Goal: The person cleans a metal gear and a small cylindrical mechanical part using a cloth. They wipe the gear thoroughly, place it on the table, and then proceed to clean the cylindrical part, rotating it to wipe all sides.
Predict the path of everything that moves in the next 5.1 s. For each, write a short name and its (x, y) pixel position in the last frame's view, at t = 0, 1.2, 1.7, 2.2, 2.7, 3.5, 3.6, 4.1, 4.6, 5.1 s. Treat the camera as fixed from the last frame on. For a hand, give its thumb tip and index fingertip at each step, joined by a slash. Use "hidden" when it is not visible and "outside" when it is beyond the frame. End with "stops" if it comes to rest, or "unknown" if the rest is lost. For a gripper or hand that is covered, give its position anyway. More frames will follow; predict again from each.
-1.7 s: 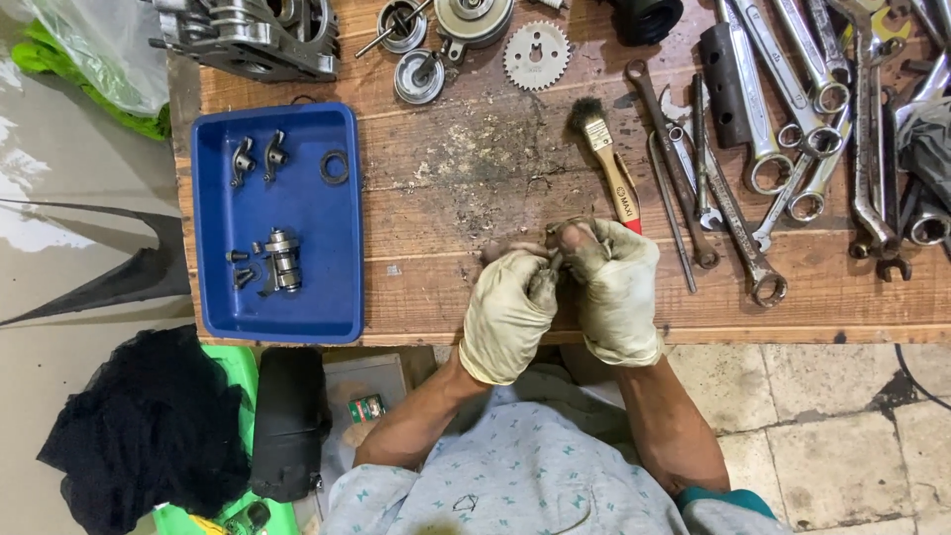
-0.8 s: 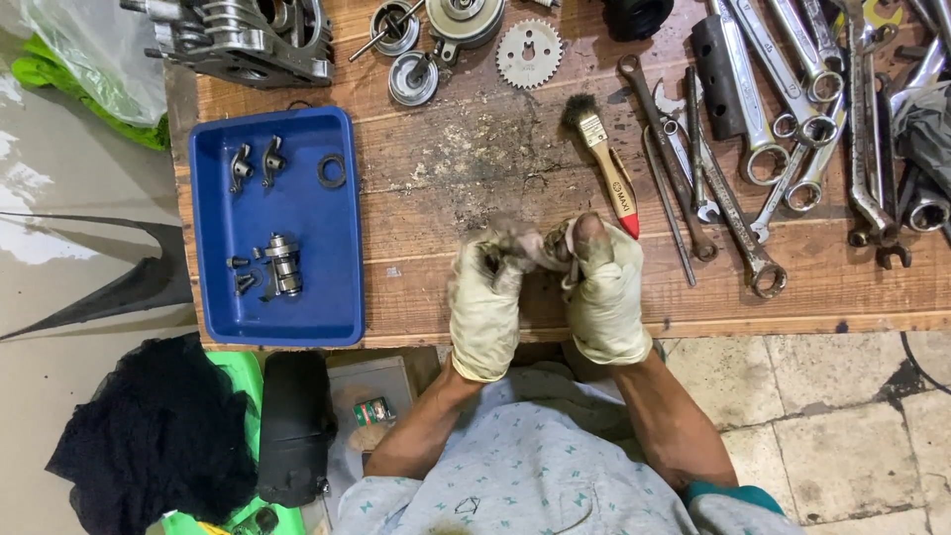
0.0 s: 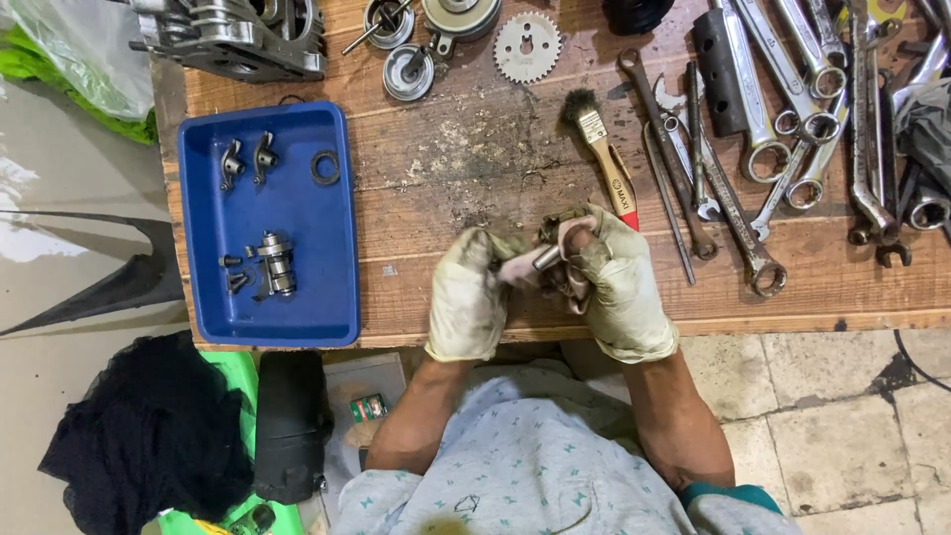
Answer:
dirty pink cloth: (535, 265) (556, 253) (552, 265) (557, 287) (545, 297) (522, 284) (521, 287) (547, 289) (537, 272) (528, 269)
left hand: (502, 237)/(523, 247) (551, 272)/(541, 269) (533, 262)/(547, 254) (548, 273)/(554, 273) (540, 281)/(547, 276) (545, 290)/(551, 275) (550, 291)/(550, 268) (550, 274)/(547, 256) (544, 262)/(540, 246) (514, 245)/(502, 234)
right hand: (568, 223)/(567, 249) (553, 232)/(546, 239) (568, 218)/(554, 232) (570, 230)/(555, 246) (536, 256)/(549, 246) (549, 250)/(549, 245) (560, 249)/(558, 245) (544, 247)/(553, 235) (555, 245)/(560, 238) (564, 228)/(574, 223)

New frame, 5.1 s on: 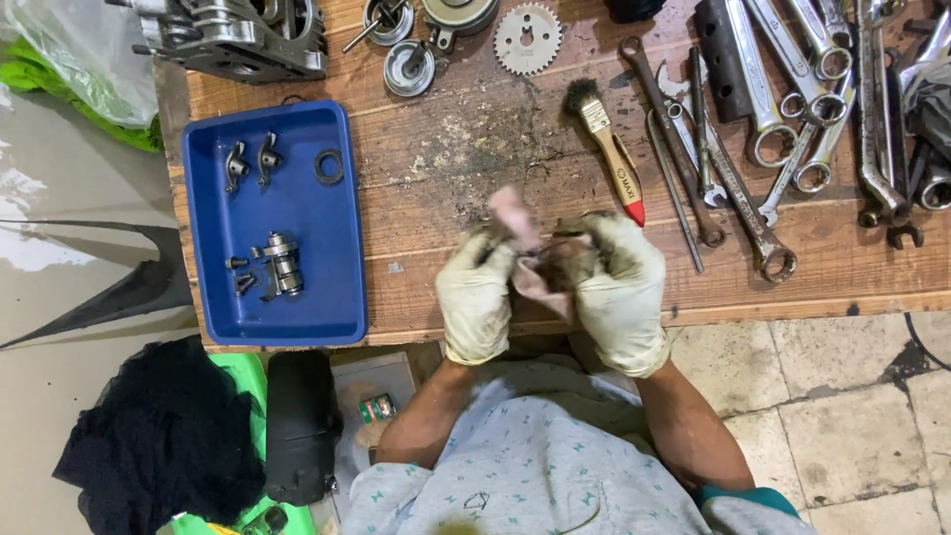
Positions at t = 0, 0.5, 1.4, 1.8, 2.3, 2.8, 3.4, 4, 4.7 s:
dirty pink cloth: (532, 260) (553, 268) (560, 255) (569, 282) (563, 281) (556, 289) (567, 288) (552, 263) (565, 267)
small cylindrical metal shaft: (549, 251) (550, 244) (552, 240) (553, 239) (547, 240) (554, 239) (573, 233) (566, 238) (554, 240)
left hand: (517, 236)/(505, 226) (537, 243)/(531, 240) (542, 255)/(551, 239) (546, 247)/(559, 256) (541, 247)/(552, 237) (540, 252)/(530, 228) (561, 255)/(550, 219) (511, 222)/(513, 209) (556, 253)/(554, 250)
right hand: (568, 217)/(577, 212) (560, 227)/(566, 215) (561, 228)/(566, 238) (579, 220)/(559, 233) (569, 234)/(568, 216) (566, 235)/(573, 216) (584, 229)/(588, 208) (576, 231)/(581, 213) (567, 231)/(565, 237)

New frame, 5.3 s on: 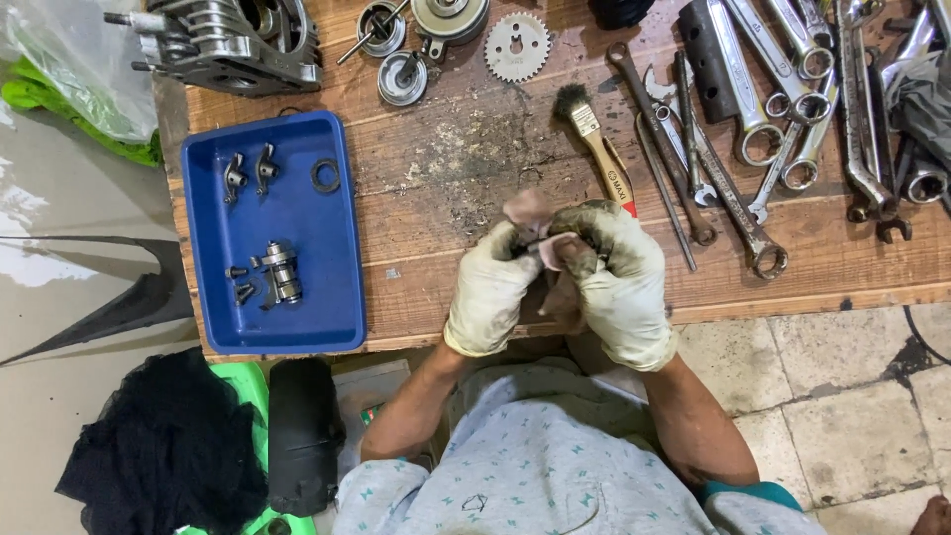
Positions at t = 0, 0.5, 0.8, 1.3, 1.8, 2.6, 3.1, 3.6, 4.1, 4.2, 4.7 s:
dirty pink cloth: (550, 259) (557, 292) (560, 290) (571, 297) (561, 298) (547, 317) (566, 327) (551, 295) (552, 292) (550, 294) (570, 300)
left hand: (549, 245)/(539, 229) (552, 251)/(543, 237) (571, 289)/(567, 242) (552, 246)/(562, 253) (558, 270)/(564, 277) (549, 280)/(557, 294) (549, 266)/(539, 275) (541, 254)/(545, 286) (532, 248)/(541, 269) (526, 248)/(542, 255) (558, 273)/(552, 265)
right hand: (556, 235)/(557, 227) (554, 236)/(557, 226) (550, 240)/(558, 225) (580, 210)/(601, 203) (567, 261)/(559, 246) (569, 284)/(569, 284) (535, 268)/(559, 299) (570, 280)/(581, 269) (544, 249)/(540, 230) (554, 252)/(543, 233) (563, 259)/(570, 276)

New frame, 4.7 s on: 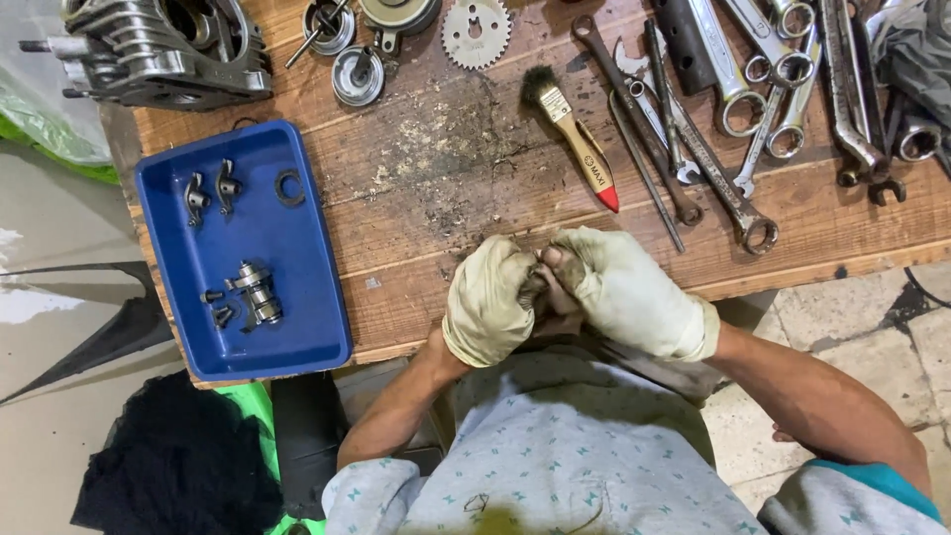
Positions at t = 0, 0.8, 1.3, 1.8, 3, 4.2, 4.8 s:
dirty pink cloth: (556, 297) (541, 301) (535, 300) (523, 298) (523, 294) (530, 314) (535, 308)
left hand: (542, 269)/(535, 260) (527, 270)/(550, 273) (525, 270)/(541, 269) (483, 250)/(496, 267) (505, 248)/(513, 250) (515, 238)/(531, 260) (533, 250)/(543, 271)
right hand: (543, 256)/(554, 273) (541, 247)/(535, 254) (523, 275)/(539, 268) (562, 233)/(550, 240) (526, 254)/(536, 227) (518, 234)/(516, 230) (540, 218)/(528, 229)

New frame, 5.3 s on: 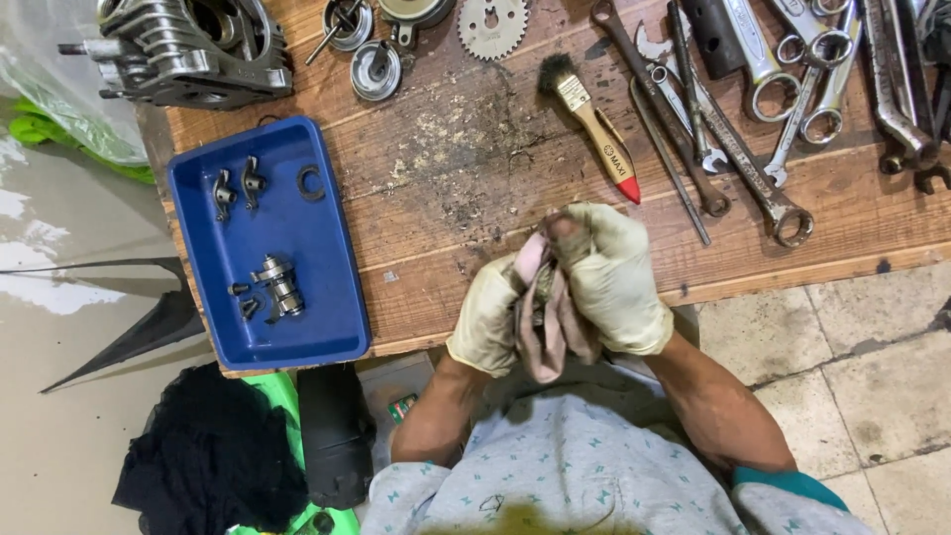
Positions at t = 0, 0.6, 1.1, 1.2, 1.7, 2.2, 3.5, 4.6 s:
dirty pink cloth: (550, 305) (537, 286) (507, 261) (497, 250) (444, 183) (445, 173) (463, 256) (456, 224)
small cylindrical metal shaft: hidden hidden (484, 205) (473, 172) (378, 58) stops
left hand: (532, 247)/(572, 258) (526, 230)/(542, 245) (465, 216)/(477, 215) (451, 216)/(463, 212) (455, 230)/(465, 215) (465, 222)/(470, 212) (382, 442)/(386, 375) (262, 175)/(236, 169)
right hand: (539, 222)/(534, 236) (530, 236)/(541, 211) (471, 204)/(476, 173) (450, 175)/(458, 140) (358, 54)/(353, 52) (372, 55)/(375, 34) (490, 270)/(434, 209) (477, 236)/(447, 216)

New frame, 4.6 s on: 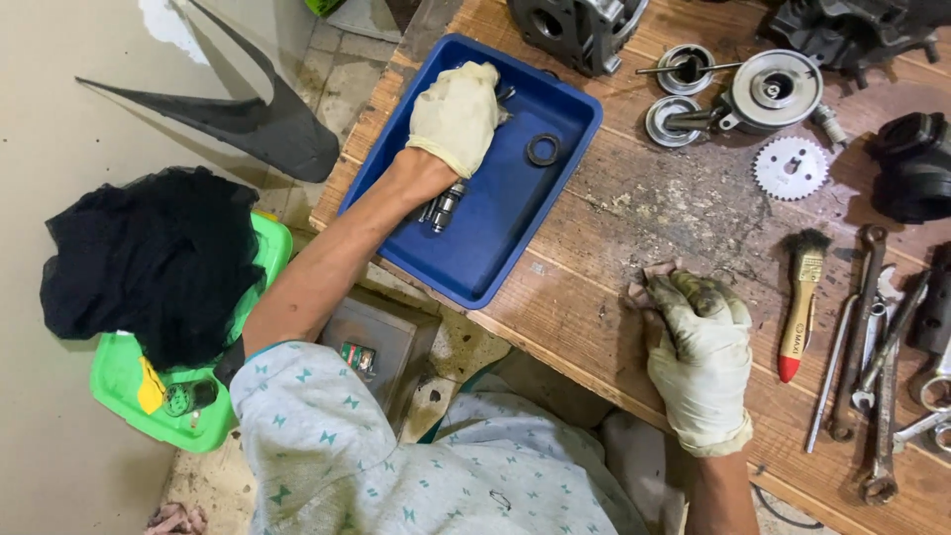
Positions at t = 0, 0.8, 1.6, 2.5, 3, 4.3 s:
dirty pink cloth: (651, 288) (776, 273) (715, 302) (718, 279) (700, 290) (729, 276)
metal rocker arm: (504, 101) (708, 294) (681, 291) (668, 307) (668, 302) (681, 297)
left hand: (499, 112)/(488, 91) (713, 286)/(706, 264) (665, 289)/(681, 274) (673, 305)/(679, 300) (686, 295)/(686, 309) (683, 313)/(669, 311)
right hand: (657, 310)/(652, 278) (779, 292)/(790, 291) (707, 272)/(715, 272) (731, 273)/(725, 253) (682, 276)/(694, 269) (731, 271)/(716, 277)

